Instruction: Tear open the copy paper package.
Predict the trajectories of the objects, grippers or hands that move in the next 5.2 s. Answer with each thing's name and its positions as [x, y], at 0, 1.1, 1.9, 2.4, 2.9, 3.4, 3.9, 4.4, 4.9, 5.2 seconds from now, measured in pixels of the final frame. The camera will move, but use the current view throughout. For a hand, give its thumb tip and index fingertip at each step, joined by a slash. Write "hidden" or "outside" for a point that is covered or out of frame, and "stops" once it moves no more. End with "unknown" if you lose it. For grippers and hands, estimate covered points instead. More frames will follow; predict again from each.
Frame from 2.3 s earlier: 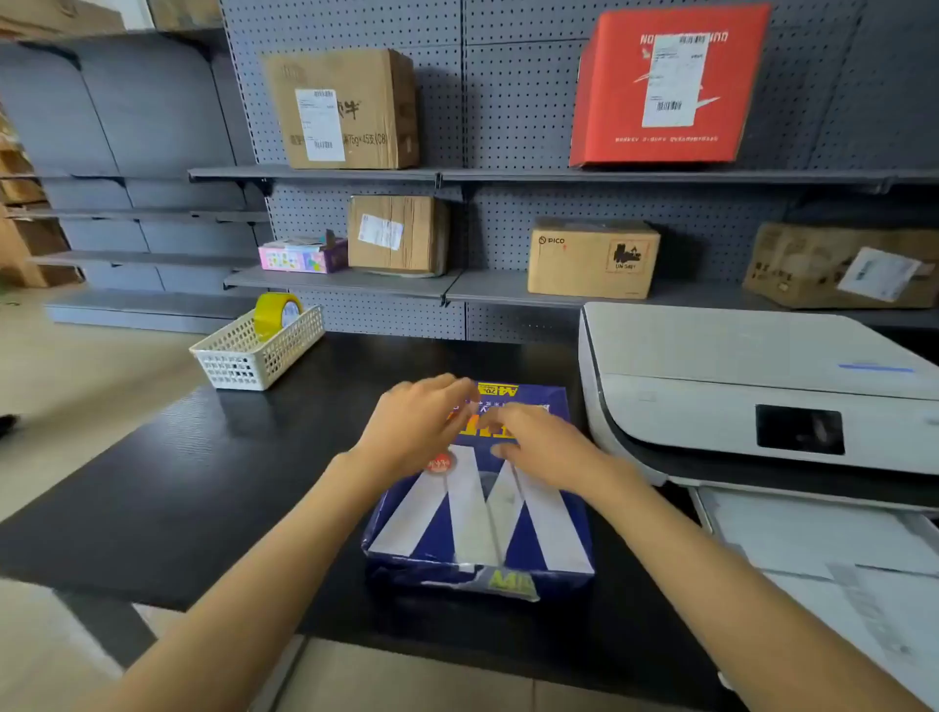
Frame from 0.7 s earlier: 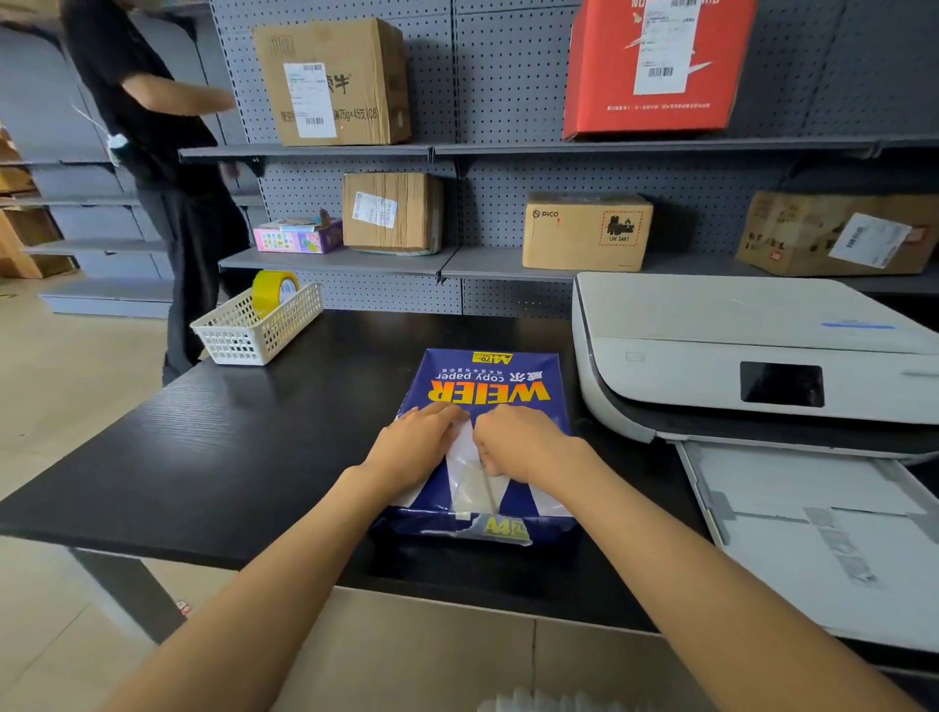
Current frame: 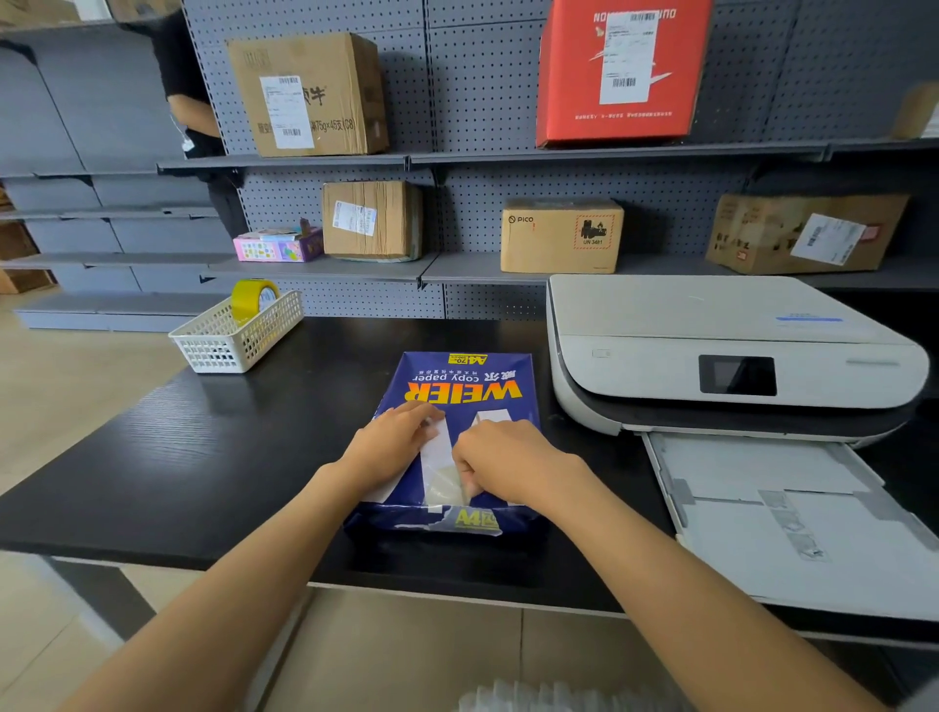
blue copy paper package: [456, 433] [463, 435] [468, 453] [465, 457] [463, 471] [458, 465] [457, 454] stops
strip of clear tape: [452, 487] [459, 512] [451, 528] [450, 541] [452, 593] [464, 599] stops
left hand: [432, 422]/[442, 413] [441, 432]/[440, 416] [416, 482]/[426, 456] [407, 485]/[424, 461] [439, 545]/[433, 493] [413, 545]/[403, 492] [389, 518]/[409, 474] [398, 495]/[393, 451] [387, 504]/[387, 451] [372, 513]/[381, 458]
right hand: [474, 467]/[469, 465] [477, 525]/[473, 504] [482, 556]/[473, 547] [492, 584]/[493, 585] [467, 703]/[466, 689] [503, 522]/[495, 498] [507, 506]/[493, 492] [504, 480]/[507, 473] [497, 516]/[505, 491] [522, 529]/[511, 498]

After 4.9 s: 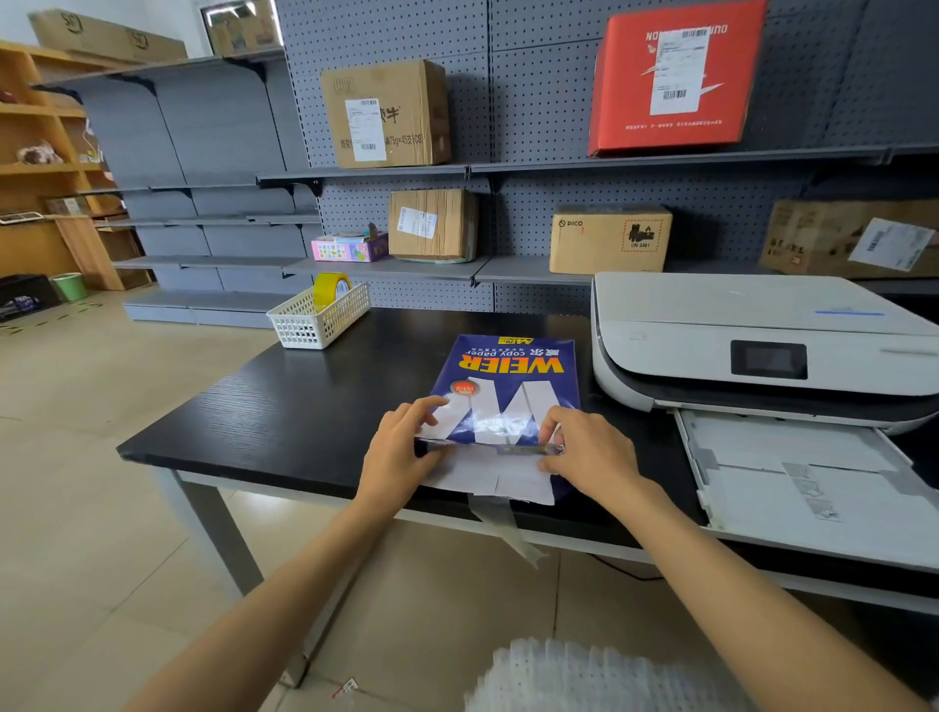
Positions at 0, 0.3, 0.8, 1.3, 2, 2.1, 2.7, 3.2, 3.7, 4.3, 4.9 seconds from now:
left hand: [444, 446]/[446, 402] [432, 452]/[441, 407] [398, 471]/[424, 429] [421, 476]/[449, 463] [472, 458]/[480, 441] [471, 454]/[480, 442] [481, 447]/[477, 446] [482, 444]/[479, 443] [479, 446]/[478, 442] [478, 445]/[477, 442] [468, 451]/[476, 441]
right hand: [536, 460]/[544, 440] [557, 472]/[549, 447] [590, 482]/[562, 461] [565, 471]/[511, 473] [507, 454]/[494, 432] [503, 451]/[494, 430] [501, 445]/[497, 434] [500, 442]/[497, 433] [499, 436]/[495, 429] [499, 437]/[496, 429] [509, 440]/[497, 439]

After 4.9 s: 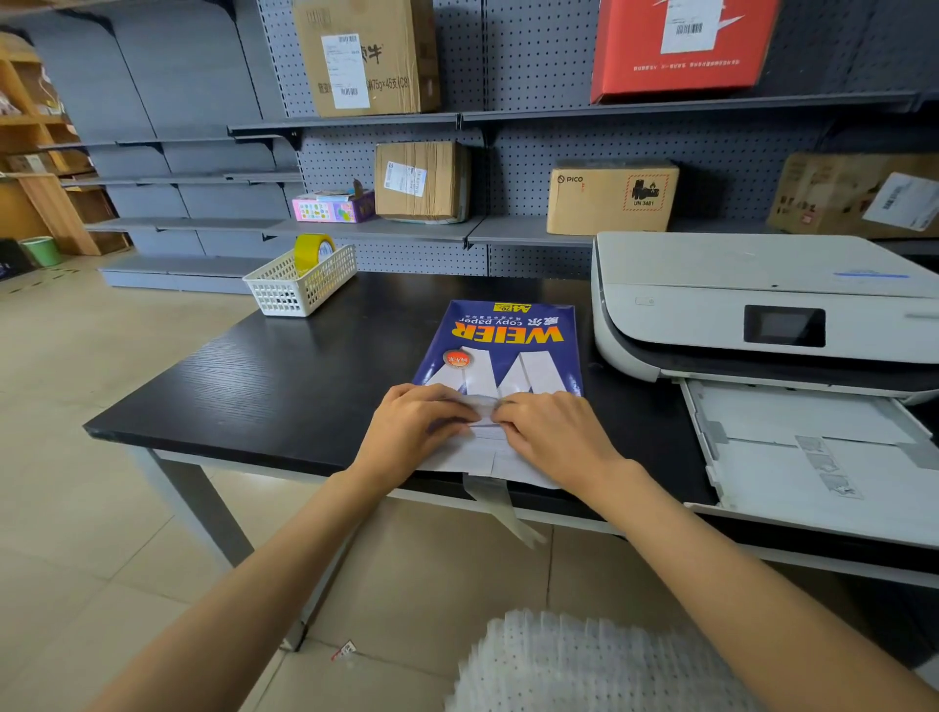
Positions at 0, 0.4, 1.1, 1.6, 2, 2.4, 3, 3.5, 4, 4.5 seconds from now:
white sheet of copy paper: hidden hidden [485, 434] [502, 433] [499, 433] [492, 437] [500, 445] [504, 447] [494, 466] [485, 493]
left hand: [462, 426]/[471, 415] [469, 431]/[481, 418] [457, 453]/[477, 435] [462, 446]/[486, 427] [463, 445]/[486, 425] [468, 452]/[475, 437] [468, 460]/[474, 450] [463, 457]/[468, 450] [464, 485]/[474, 481] [467, 535]/[472, 515]
right hand: [506, 414]/[493, 413] [506, 446]/[502, 430] [512, 459]/[508, 446] [533, 447]/[528, 433] [528, 443]/[531, 441] [523, 453]/[524, 445] [578, 456]/[539, 442] [569, 465]/[550, 448] [568, 496]/[556, 474] [573, 527]/[566, 519]

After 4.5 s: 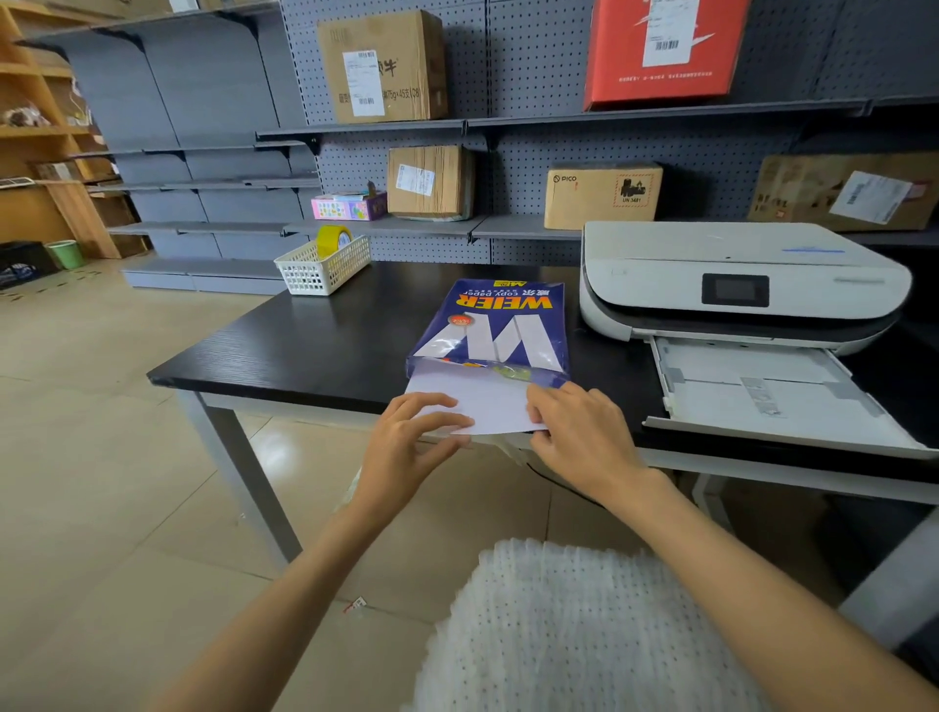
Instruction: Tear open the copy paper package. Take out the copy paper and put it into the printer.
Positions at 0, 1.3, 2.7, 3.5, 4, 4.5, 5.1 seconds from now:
white sheet of copy paper: [481, 404] [485, 412] [474, 443] [466, 479] [457, 501] [511, 450] [700, 439]
left hand: [467, 431]/[471, 421] [448, 367]/[411, 371] [436, 389]/[400, 390] [427, 417]/[402, 409] [415, 416]/[387, 406] [461, 369]/[443, 359] [655, 374]/[639, 346]
right hand: [550, 433]/[544, 423] [538, 383]/[561, 363] [528, 401]/[540, 395] [529, 443]/[534, 410] [523, 464]/[533, 419] [590, 415]/[600, 388] [806, 402]/[797, 381]

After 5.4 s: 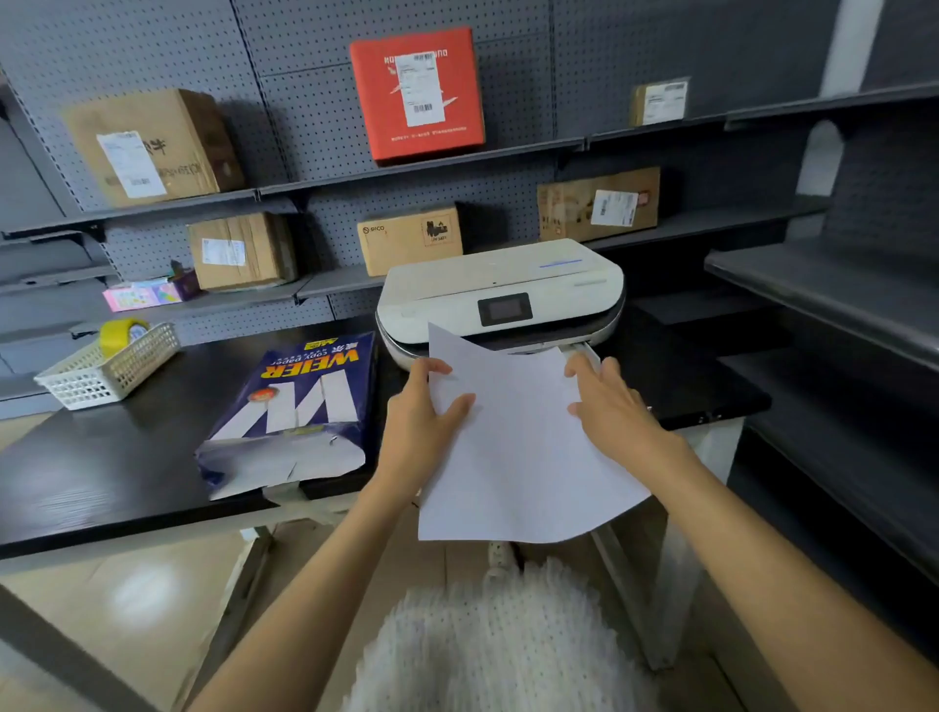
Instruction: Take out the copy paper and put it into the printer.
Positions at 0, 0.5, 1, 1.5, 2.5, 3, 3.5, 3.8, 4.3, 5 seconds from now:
white sheet of copy paper: [514, 442] [553, 432] [553, 426] [547, 423] [546, 409] [541, 400] [539, 398] [540, 398] [543, 402] [542, 409]
left hand: [468, 392]/[449, 371] [505, 389]/[487, 375] [481, 394]/[485, 395] [477, 403]/[470, 410] [479, 383]/[477, 386] [474, 368]/[472, 378] [474, 368]/[470, 373] [473, 363]/[471, 369] [480, 369]/[484, 365] [472, 370]/[480, 363]
right hand: [585, 402]/[574, 373] [612, 391]/[624, 394] [619, 381]/[634, 384] [610, 379]/[627, 381] [623, 372]/[619, 372] [612, 357]/[605, 354] [601, 346]/[596, 348] [599, 348]/[594, 346] [600, 350]/[599, 355] [603, 350]/[593, 350]

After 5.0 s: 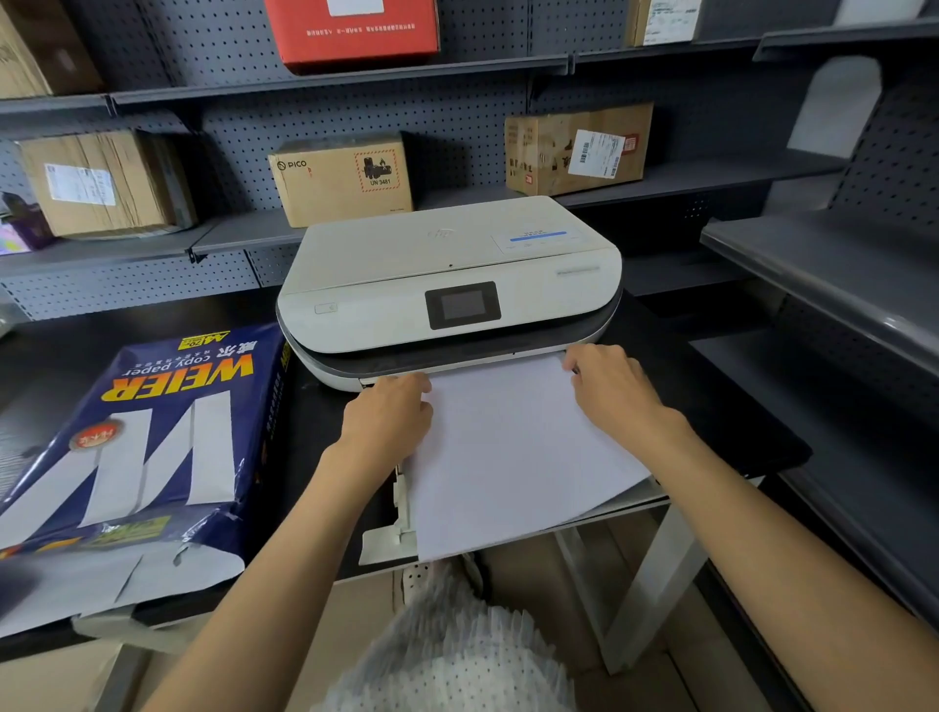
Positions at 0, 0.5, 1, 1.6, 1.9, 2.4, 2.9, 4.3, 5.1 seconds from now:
left hand: [413, 398]/[425, 382] [502, 494]/[507, 467] [496, 523]/[507, 490] [487, 504]/[508, 471] [487, 500]/[509, 454] [402, 434]/[396, 385] [383, 426]/[393, 396] [380, 420]/[405, 406] [379, 421]/[405, 407]
right hand: [592, 373]/[578, 369] [507, 462]/[501, 429] [519, 522]/[491, 461] [512, 490]/[493, 453] [513, 453]/[500, 420] [605, 388]/[578, 369] [606, 369]/[586, 376] [610, 382]/[585, 387] [609, 369]/[594, 374]

